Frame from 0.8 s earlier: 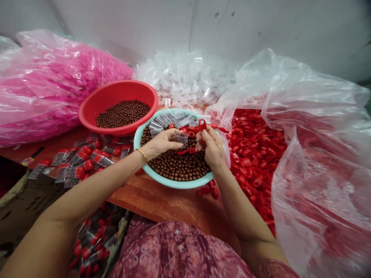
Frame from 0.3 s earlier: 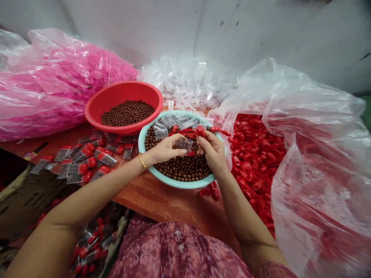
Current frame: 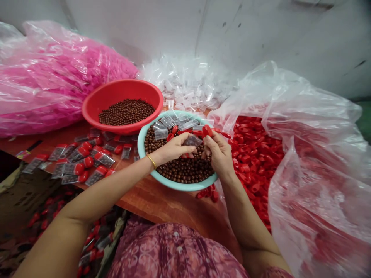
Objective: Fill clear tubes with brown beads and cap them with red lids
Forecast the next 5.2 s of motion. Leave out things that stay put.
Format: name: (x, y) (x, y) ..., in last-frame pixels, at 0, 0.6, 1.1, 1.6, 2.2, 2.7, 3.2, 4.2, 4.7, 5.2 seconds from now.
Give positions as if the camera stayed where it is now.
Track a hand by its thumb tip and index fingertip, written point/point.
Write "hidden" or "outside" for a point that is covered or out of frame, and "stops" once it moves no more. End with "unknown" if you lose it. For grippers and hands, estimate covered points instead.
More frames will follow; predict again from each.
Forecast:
clear tube of brown beads: (193, 141) (189, 145) (187, 146) (192, 154) (149, 142) hidden hidden hidden hidden hidden
red plastic lid: (207, 131) (197, 135) (193, 142) (199, 152) (155, 138) hidden hidden hidden hidden hidden
red plastic lid: hidden hidden hidden hidden hidden hidden hidden (197, 141) (206, 135) hidden
left hand: (196, 150)/(196, 143) (190, 155)/(193, 149) (192, 154)/(191, 150) (193, 162)/(188, 159) (157, 146)/(154, 145) (142, 138)/(138, 140) (171, 137)/(157, 140) (175, 154)/(174, 157) (188, 150)/(187, 143) (191, 152)/(192, 143)
right hand: (204, 138)/(200, 132) (194, 137)/(189, 134) (196, 149)/(189, 138) (208, 126)/(186, 125) (185, 142)/(181, 134) (184, 153)/(184, 153) (190, 148)/(191, 151) (202, 143)/(195, 139) (205, 140)/(199, 138) unknown

